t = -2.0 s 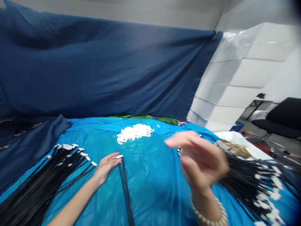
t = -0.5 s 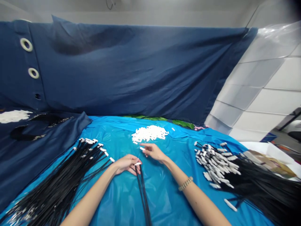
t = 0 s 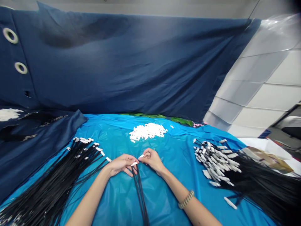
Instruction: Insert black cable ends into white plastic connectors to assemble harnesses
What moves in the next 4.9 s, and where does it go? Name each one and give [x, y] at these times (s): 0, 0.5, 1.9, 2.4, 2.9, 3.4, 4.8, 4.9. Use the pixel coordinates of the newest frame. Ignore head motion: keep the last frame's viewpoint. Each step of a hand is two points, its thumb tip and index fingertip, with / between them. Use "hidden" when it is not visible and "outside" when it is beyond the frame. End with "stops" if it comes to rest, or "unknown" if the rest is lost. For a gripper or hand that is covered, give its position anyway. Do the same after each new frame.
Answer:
black cable harness with white end connector: [140, 193] [141, 196] [148, 200] [148, 199] [144, 198] [146, 194] [145, 191] [145, 191]
small white plastic connector: [142, 156] [140, 160] [140, 154] [141, 155] [140, 154] [139, 153] [137, 150] [137, 150]
left hand: [137, 162]/[139, 164] [138, 160]/[139, 164] [141, 156]/[142, 157] [141, 158]/[142, 158] [143, 159]/[142, 157] [141, 157]/[142, 156] [139, 154]/[140, 152] [139, 154]/[140, 152]
right hand: [139, 159]/[143, 156] [142, 162]/[143, 158] [144, 165]/[140, 161] [144, 165]/[140, 162] [143, 161]/[140, 162] [177, 129]/[174, 125] [143, 154]/[144, 158] [143, 154]/[144, 157]

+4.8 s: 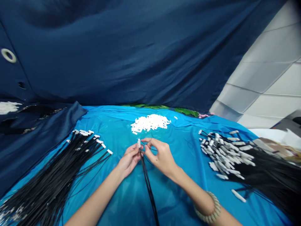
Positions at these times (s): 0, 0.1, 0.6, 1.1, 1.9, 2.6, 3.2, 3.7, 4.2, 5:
right hand: [146, 148]/[147, 152] [146, 148]/[147, 151] [148, 147]/[146, 151] [148, 149]/[145, 150] [150, 149]/[146, 151] [149, 150]/[143, 147] [150, 148]/[146, 149] [150, 149]/[146, 151] [151, 150]/[147, 152] [149, 147]/[146, 144]

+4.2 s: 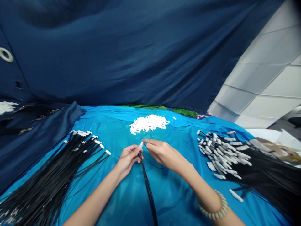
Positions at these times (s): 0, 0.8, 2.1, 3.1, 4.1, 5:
right hand: [149, 151]/[145, 152] [147, 148]/[144, 145] [144, 154]/[141, 154] [147, 143]/[145, 144] [149, 143]/[146, 146] [148, 143]/[151, 151]

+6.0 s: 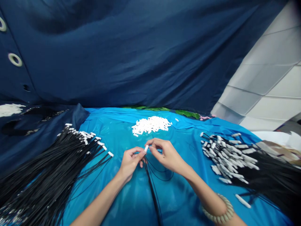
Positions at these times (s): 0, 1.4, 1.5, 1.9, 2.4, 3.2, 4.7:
black cable harness with white end connector: [153, 190] [152, 189] [152, 189] [150, 188] [146, 188] [148, 188] [151, 188]
small white plastic connector: [146, 148] [140, 145] [139, 145] [136, 143] [136, 143] [139, 144] [138, 145]
left hand: [147, 152]/[147, 153] [141, 150]/[142, 149] [141, 150]/[142, 149] [137, 148]/[139, 147] [137, 148]/[138, 147] [140, 148]/[140, 148] [139, 148]/[140, 149]
right hand: [152, 148]/[154, 155] [153, 159]/[153, 159] [153, 156]/[154, 157] [150, 154]/[146, 152] [144, 161]/[141, 159] [145, 159]/[141, 157] [151, 145]/[150, 146]

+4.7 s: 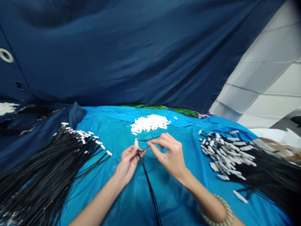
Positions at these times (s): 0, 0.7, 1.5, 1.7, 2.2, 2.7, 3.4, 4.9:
small white plastic connector: [136, 144] [136, 143] [140, 145] [143, 147] [141, 145] [137, 142] [136, 142] [139, 144]
left hand: [138, 147]/[139, 148] [138, 147]/[139, 148] [142, 148]/[143, 150] [145, 151]/[146, 151] [142, 149]/[143, 148] [138, 146]/[139, 145] [137, 146]/[138, 145] [140, 147]/[142, 147]
right hand: [151, 143]/[149, 145] [150, 144]/[148, 146] [150, 144]/[152, 146] [150, 147]/[153, 152] [150, 147]/[147, 146] [143, 160]/[142, 161] [150, 146]/[147, 144] [150, 145]/[147, 149]

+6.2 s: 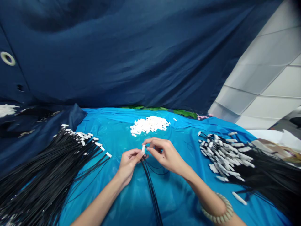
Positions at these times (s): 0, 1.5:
small white plastic connector: [143, 149] [131, 142]
left hand: [144, 153]/[146, 154] [132, 145]/[134, 145]
right hand: [150, 148]/[151, 154] [145, 153]/[141, 150]

